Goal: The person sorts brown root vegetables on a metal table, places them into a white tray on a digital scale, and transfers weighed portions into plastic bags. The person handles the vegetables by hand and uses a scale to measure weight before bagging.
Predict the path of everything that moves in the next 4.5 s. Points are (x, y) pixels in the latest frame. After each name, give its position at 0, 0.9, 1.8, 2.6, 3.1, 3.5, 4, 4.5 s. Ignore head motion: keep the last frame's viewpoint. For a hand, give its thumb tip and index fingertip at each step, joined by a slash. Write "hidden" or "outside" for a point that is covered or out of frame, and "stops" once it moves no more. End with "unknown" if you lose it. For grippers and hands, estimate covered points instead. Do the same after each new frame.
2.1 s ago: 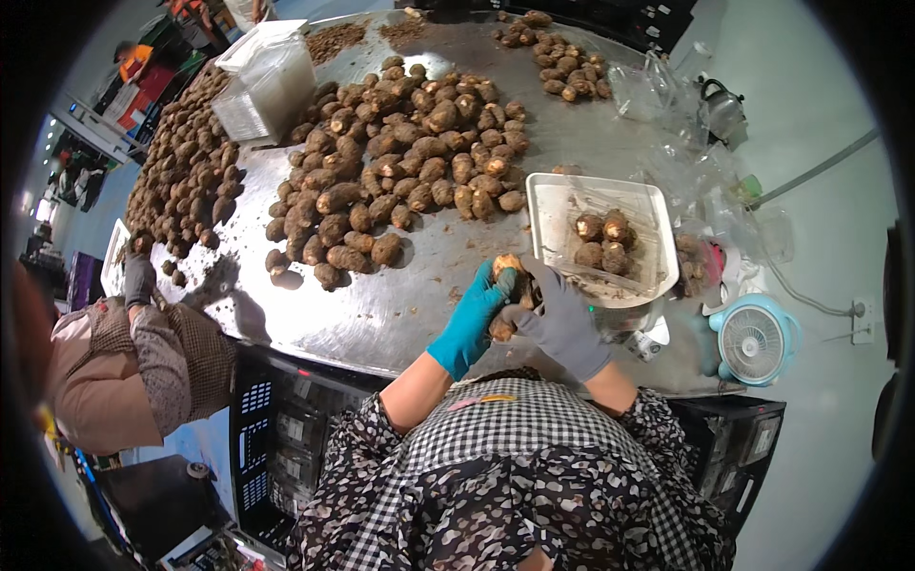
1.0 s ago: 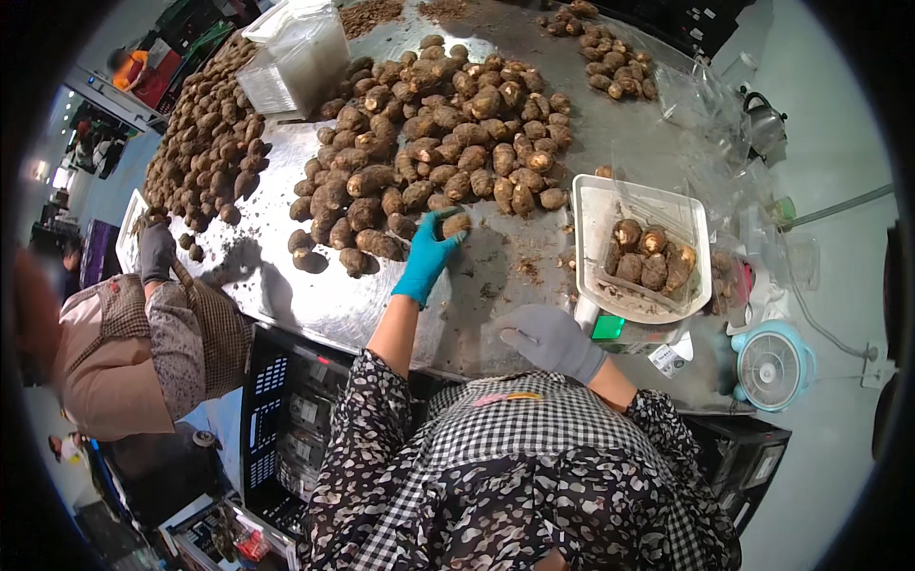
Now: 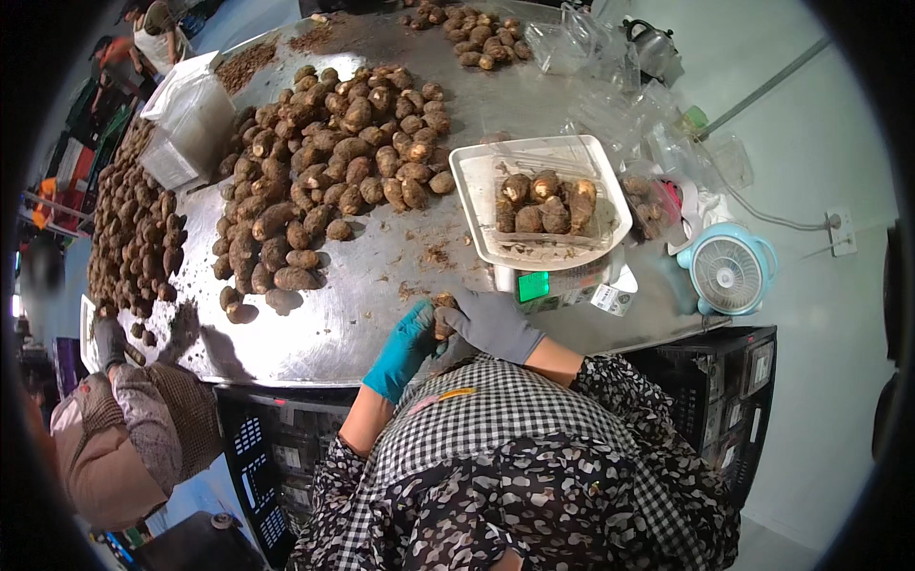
round hairy taro root: (445, 317) (390, 242) hidden hidden hidden hidden hidden hidden
round brown taro root: (339, 230) (339, 230) (420, 255) (513, 197) (510, 203) (510, 203) (510, 203) hidden
round brown taro root: hidden hidden hidden hidden (375, 279) (375, 279) (389, 319) hidden
left hand: (422, 308)/(446, 312) (415, 245)/(404, 222) (397, 254)/(417, 236) (504, 181)/(493, 160) (320, 214)/(324, 201) (334, 223)/(338, 213) (397, 324)/(395, 296) (497, 211)/(499, 182)
right hand: (443, 312)/(451, 286) (486, 306)/(486, 306) (447, 282)/(451, 243) (654, 224)/(648, 215) (698, 207)/(691, 203) (626, 151)/(615, 152) (635, 127)/(600, 118) (614, 225)/(617, 205)

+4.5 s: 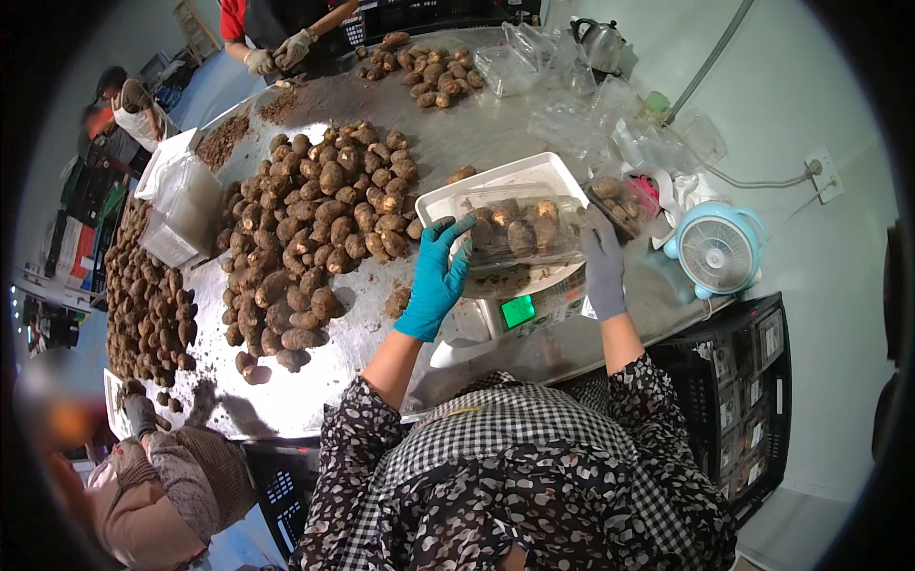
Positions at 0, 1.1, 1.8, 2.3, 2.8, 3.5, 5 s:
clear plastic clamshell box: (523, 231) (517, 236) (522, 222) (512, 225) (520, 230) (502, 227) (502, 227)
white strip of labels: (596, 307) (596, 307) (596, 307) (596, 307) (596, 307) (596, 307) (568, 319)
long taro root with cut tip: (546, 226) hidden (544, 220) (543, 220) (523, 200) (504, 194) (504, 194)
left hand: (466, 247)/(464, 219) (486, 203)/(488, 189) (474, 247)/(478, 217) (473, 257)/(473, 243) (510, 298)/(514, 285) (489, 360)/(485, 342) (555, 312)/(567, 316)
right hand: (586, 235)/(585, 214) (543, 226)/(563, 211) (608, 237)/(608, 228) (573, 238)/(569, 228) (581, 228)/(579, 212) (553, 325)/(549, 330) (571, 359)/(571, 355)

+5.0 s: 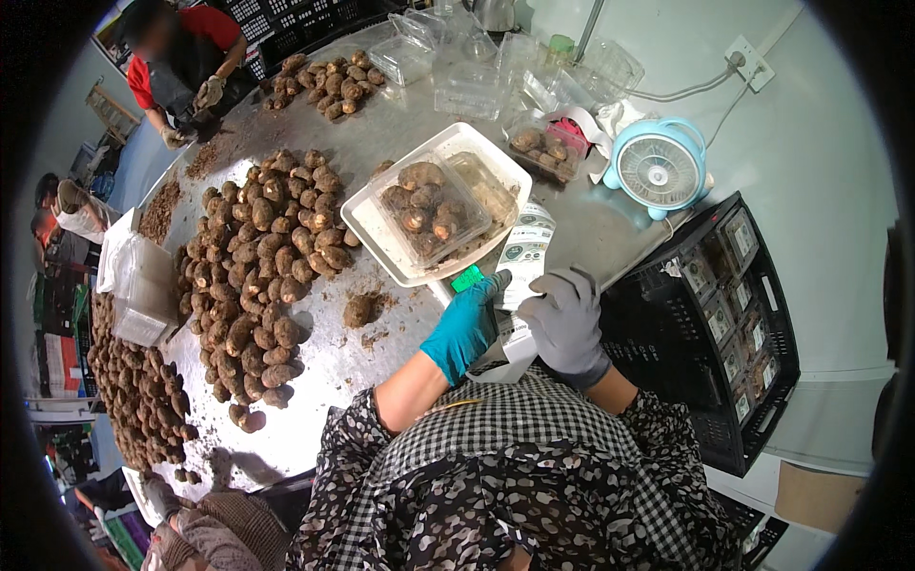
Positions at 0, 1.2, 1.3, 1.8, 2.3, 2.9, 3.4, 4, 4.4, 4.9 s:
clear plastic clamshell box: (426, 208) (433, 209) (430, 208) (430, 211) (427, 209) (599, 194) (764, 302) hidden hidden hidden
clear plastic clamshell box: (469, 94) (469, 94) (469, 94) (469, 94) (469, 94) (469, 94) (469, 94) (469, 94) (472, 95) (458, 112)
white strip of labels: (520, 278) (519, 303) stops
white and green label sticker: (520, 293) (430, 200) (428, 200) (430, 202) (428, 204) (613, 190) (768, 300) hidden hidden hidden
left hand: (502, 276)/(517, 275) (389, 288)/(397, 279) (383, 285)/(390, 276) (367, 257)/(361, 238) (460, 268)/(455, 225) (517, 251)/(508, 202) (422, 239)/(431, 226) (372, 296)/(380, 283) (326, 351)/(331, 340) (324, 186)/(329, 177)
right hand: (530, 318)/(529, 313) (431, 185)/(432, 170) (430, 186)/(430, 171) (442, 182)/(442, 147) (494, 172)/(497, 161) (627, 227)/(601, 200) (767, 310)/(768, 314) (637, 150)/(634, 139) (487, 101)/(487, 96) (444, 133)/(443, 132)

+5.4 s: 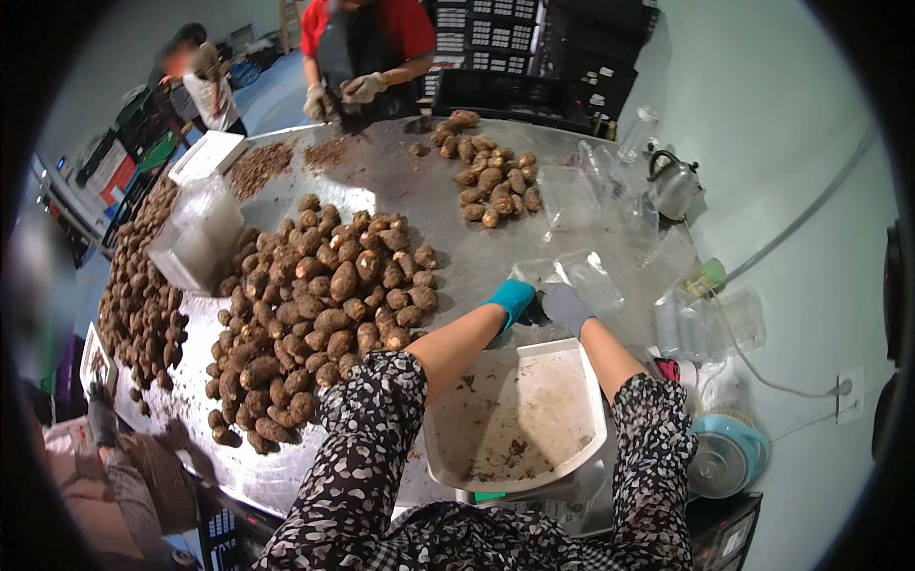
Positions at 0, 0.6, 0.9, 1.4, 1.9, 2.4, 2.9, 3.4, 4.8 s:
clear plastic clamshell box: (689, 328) (652, 226) (566, 376) (517, 421) (513, 424) stops
clear plastic clamshell box: (566, 285) (541, 271) (514, 299) stops
long brown taro root: hidden (259, 372) (259, 372) (257, 369) (369, 434) (483, 458) (443, 493) stops
round taro root with cut tip: hidden hidden hidden hidden (293, 418) (293, 418) (324, 405) (365, 477) (523, 446)
oval brown taro root: hidden hidden hidden hidden hidden hidden (282, 398) (282, 398) (404, 489)
left hand: (540, 295)/(543, 303) (513, 269)/(517, 283) (473, 284)/(470, 278) (276, 368)/(264, 346) (358, 410)/(393, 411) (441, 430)/(448, 410) (320, 398)/(329, 377) (352, 466)/(370, 425) (395, 488)/(399, 428)
right hand: (543, 300)/(545, 300) (666, 235)/(656, 243) (571, 415)/(570, 415) (509, 485)/(513, 473) (513, 480)/(516, 470) (521, 476)/(523, 467) (480, 484)/(474, 470) (370, 499)/(385, 449) (438, 496)/(447, 467)

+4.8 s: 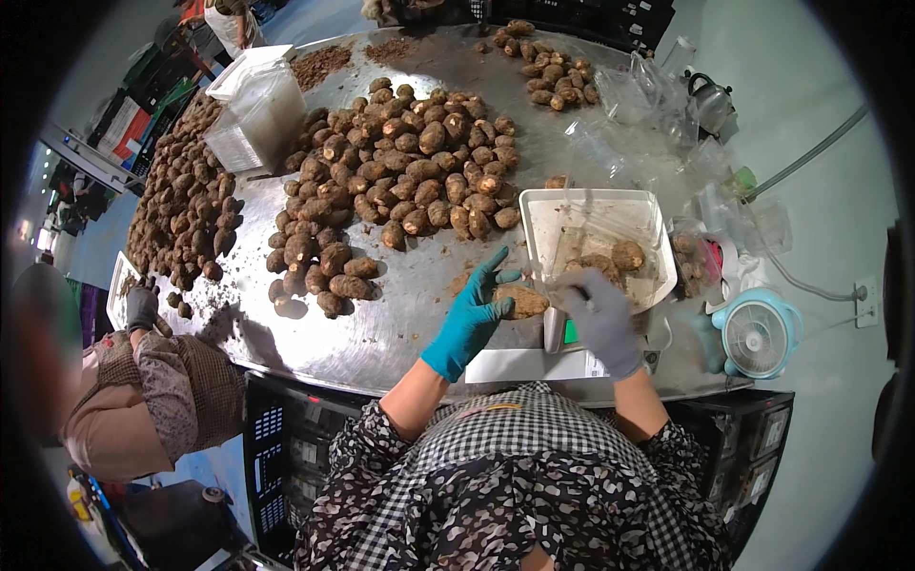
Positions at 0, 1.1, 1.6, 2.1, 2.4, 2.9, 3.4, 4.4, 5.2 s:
oval brown taro root: (520, 301) (574, 248) stops
round taro root with cut tip: (393, 236) (425, 271) (434, 299) (446, 333) (467, 307) (605, 242) stops
oval brown taro root: (416, 223) (416, 223) (386, 226) (459, 295) (551, 286) hidden hidden hidden hidden
long curved taro root: (360, 267) (360, 267) (360, 267) (360, 267) (360, 267) (360, 267) (360, 267) (379, 277) (521, 343)
small brown taro root: hidden hidden hidden (333, 304) (333, 304) (333, 304) (333, 304) hidden (478, 366)
left hand: (511, 302)/(503, 253) (409, 255)/(416, 234) (410, 232)/(386, 226) (457, 300)/(479, 294) (452, 276)/(478, 288) (605, 265)/(607, 218) (580, 270)/(590, 242) (397, 283)/(390, 270) (490, 332)/(503, 330)
right hand: (557, 302)/(562, 276) (590, 277)/(585, 266) (544, 290)/(536, 275) (489, 316)/(484, 266) (558, 283)/(564, 266) (646, 248)/(652, 235) (691, 270)/(692, 262) (507, 312)/(497, 295) (517, 348)/(529, 319)

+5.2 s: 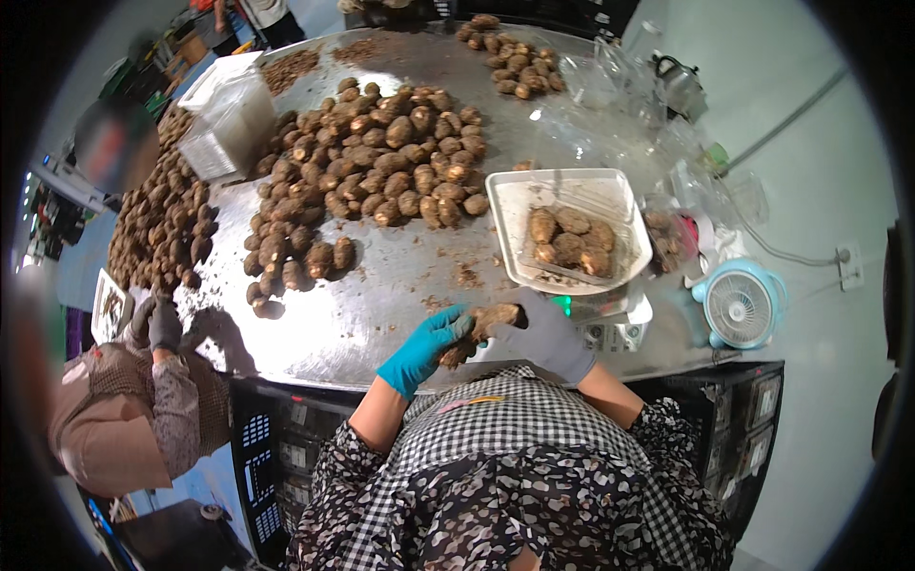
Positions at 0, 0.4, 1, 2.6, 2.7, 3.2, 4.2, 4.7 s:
clear plastic clamshell box: (572, 240) (572, 240) (572, 240) (572, 240) (572, 240) (564, 243) (561, 239) (573, 265)
long curved taro root: (493, 317) (482, 332) (520, 316) (437, 303) (442, 280) (437, 272) (427, 259) (427, 259)
small brown taro root: (456, 351) (459, 332) (463, 305) (591, 263) (591, 263) (591, 263) (586, 262) (602, 297)
left hand: (464, 315)/(479, 314) (469, 333)/(473, 310) (447, 273)/(476, 273) (429, 289)/(424, 278) (413, 263)/(408, 256) (435, 230)/(424, 211) (511, 255)/(515, 238) (529, 299)/(536, 275)
right hand: (493, 329)/(503, 299) (483, 348)/(483, 316) (520, 330)/(528, 301) (440, 324)/(449, 280) (446, 326)/(452, 277) (639, 190)/(634, 189) (609, 285)/(608, 265) (637, 323)/(646, 300)

